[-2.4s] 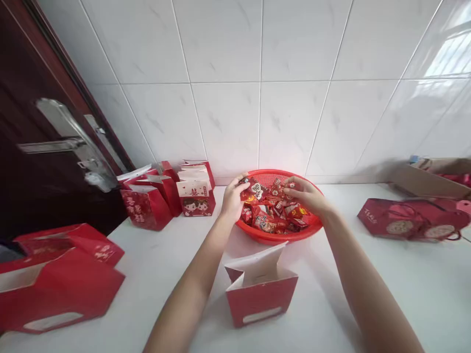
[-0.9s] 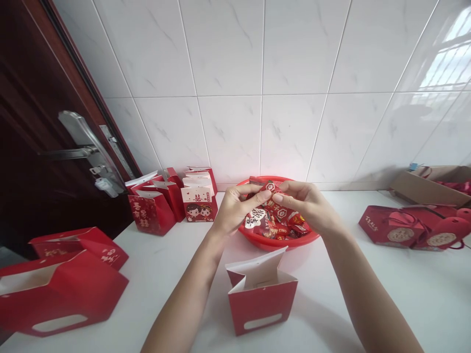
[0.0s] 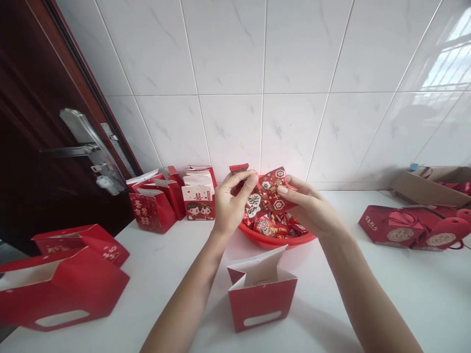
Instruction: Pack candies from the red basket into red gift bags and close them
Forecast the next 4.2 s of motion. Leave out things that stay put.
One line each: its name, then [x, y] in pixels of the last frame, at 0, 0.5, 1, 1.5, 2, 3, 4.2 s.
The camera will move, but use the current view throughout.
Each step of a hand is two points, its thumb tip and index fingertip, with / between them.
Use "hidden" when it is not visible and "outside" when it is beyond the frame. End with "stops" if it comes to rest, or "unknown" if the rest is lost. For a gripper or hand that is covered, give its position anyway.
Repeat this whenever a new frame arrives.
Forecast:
red gift bag with window: [262, 296] [262, 296] [262, 296] [257, 298] [256, 289] [252, 280] [250, 278]
red flower-patterned candy packets: [274, 188] [262, 201] [301, 276] [279, 269] [257, 252] [263, 246] hidden
red wrapped candies: [239, 171] [238, 167] [231, 262] [238, 255] [231, 238] [232, 228] [226, 225]
left hand: [256, 176]/[257, 172] [247, 176]/[255, 167] [258, 266]/[276, 273] [250, 256]/[256, 269] [236, 250]/[239, 261] [240, 257]/[242, 241] [238, 252]/[236, 237]
right hand: [278, 187]/[274, 187] [270, 211]/[265, 207] [323, 290]/[296, 285] [300, 283]/[278, 272] [277, 277]/[256, 255] [267, 255]/[276, 256] [257, 251]/[258, 269]

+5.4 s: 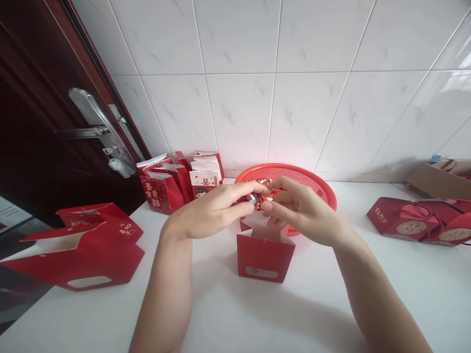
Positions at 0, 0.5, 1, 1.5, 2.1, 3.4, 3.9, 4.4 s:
red gift bag with window: [265, 253] [265, 253] [259, 254] [262, 251] [262, 251] [284, 287] [281, 280] [272, 258]
red wrapped candies: [255, 199] [264, 210] hidden hidden hidden hidden hidden hidden
left hand: [259, 203]/[272, 199] [263, 227]/[272, 208] [249, 215]/[252, 224] [264, 186]/[279, 172] [255, 203]/[261, 214] [272, 292]/[270, 270] [275, 284]/[268, 270] [254, 247]/[260, 243]
right hand: [261, 207]/[265, 202] [259, 219]/[269, 213] [260, 217]/[270, 228] [256, 205]/[272, 191] [275, 188]/[277, 188] unknown

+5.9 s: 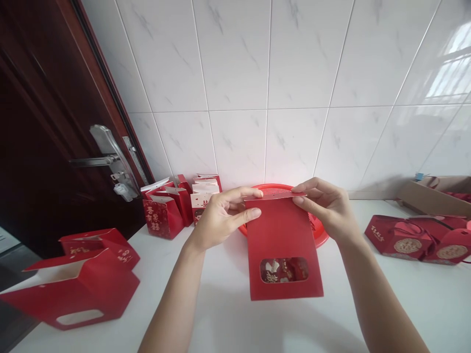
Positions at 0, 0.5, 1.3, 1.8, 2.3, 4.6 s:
red gift bag with window: [283, 248] [278, 248] [268, 230] [292, 199] [375, 182] [379, 230]
red gift bag with window: [75, 291] [75, 291] [75, 291] [75, 291] [75, 291] [103, 299]
left hand: [264, 210]/[264, 197] [263, 211]/[262, 202] [255, 197]/[244, 201] [287, 232]/[288, 242] unknown
right hand: [294, 196]/[294, 198] [292, 201]/[288, 197] [294, 201]/[294, 203] [318, 185]/[327, 192] [398, 168]/[410, 176] [380, 233]/[384, 236]

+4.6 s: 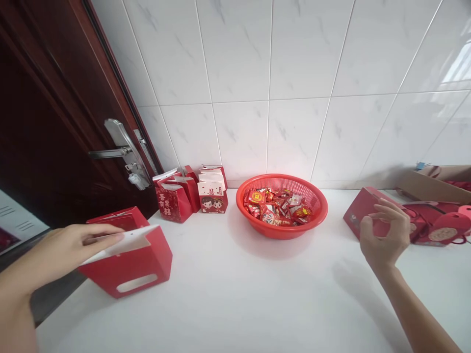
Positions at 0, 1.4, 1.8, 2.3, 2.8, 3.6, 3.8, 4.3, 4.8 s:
red gift bag with window: [131, 263] [267, 250] stops
left hand: [128, 228]/[122, 237] [264, 205]/[263, 206] [265, 214]/[260, 205] [270, 215]/[270, 202] [285, 217]/[284, 207] [265, 194]/[267, 181] [262, 187]/[263, 177] [257, 185]/[261, 176] [262, 225]/[271, 219]
right hand: [369, 214]/[372, 216] [313, 227]/[304, 220] stops

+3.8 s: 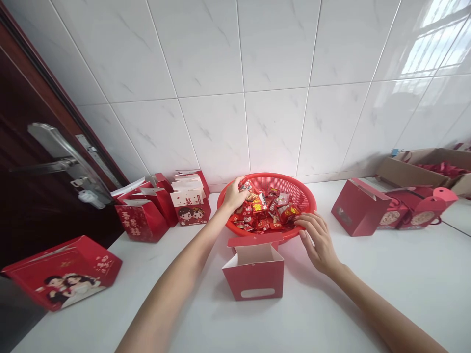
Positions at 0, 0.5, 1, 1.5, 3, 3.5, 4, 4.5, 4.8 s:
left hand: [246, 191]/[247, 179] [241, 188]/[244, 178] [250, 232]/[259, 224] [252, 233]/[255, 226] [267, 210]/[271, 207] [261, 236]/[275, 231] [274, 210]/[274, 209] [266, 203]/[258, 207] [260, 208]/[256, 212]
right hand: [302, 230]/[294, 225] [302, 230]/[293, 225] [302, 230]/[293, 225] [302, 230]/[293, 225] [301, 230]/[293, 225] [301, 230]/[293, 225] [301, 230]/[293, 225] [300, 213]/[295, 215] [294, 219]/[289, 219]

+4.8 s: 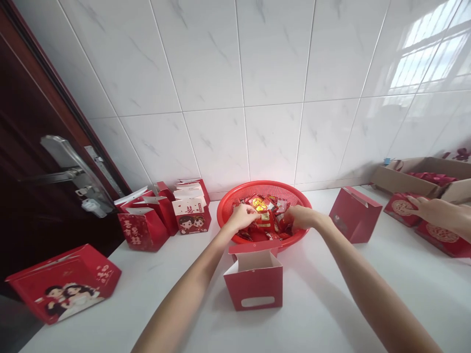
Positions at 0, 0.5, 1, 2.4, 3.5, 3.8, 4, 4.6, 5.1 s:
handful of red and gold candies: [257, 206] [252, 205] [247, 204] [252, 203] [248, 203] stops
small red and white candy: hidden [275, 208] hidden [263, 209] [262, 202] stops
left hand: [260, 216]/[256, 219] [257, 206]/[258, 208] [253, 204]/[252, 197] [252, 203]/[256, 200] [263, 203]/[259, 199] [259, 201]/[255, 200] stops
right hand: [293, 227]/[288, 226] [279, 205]/[282, 208] unknown

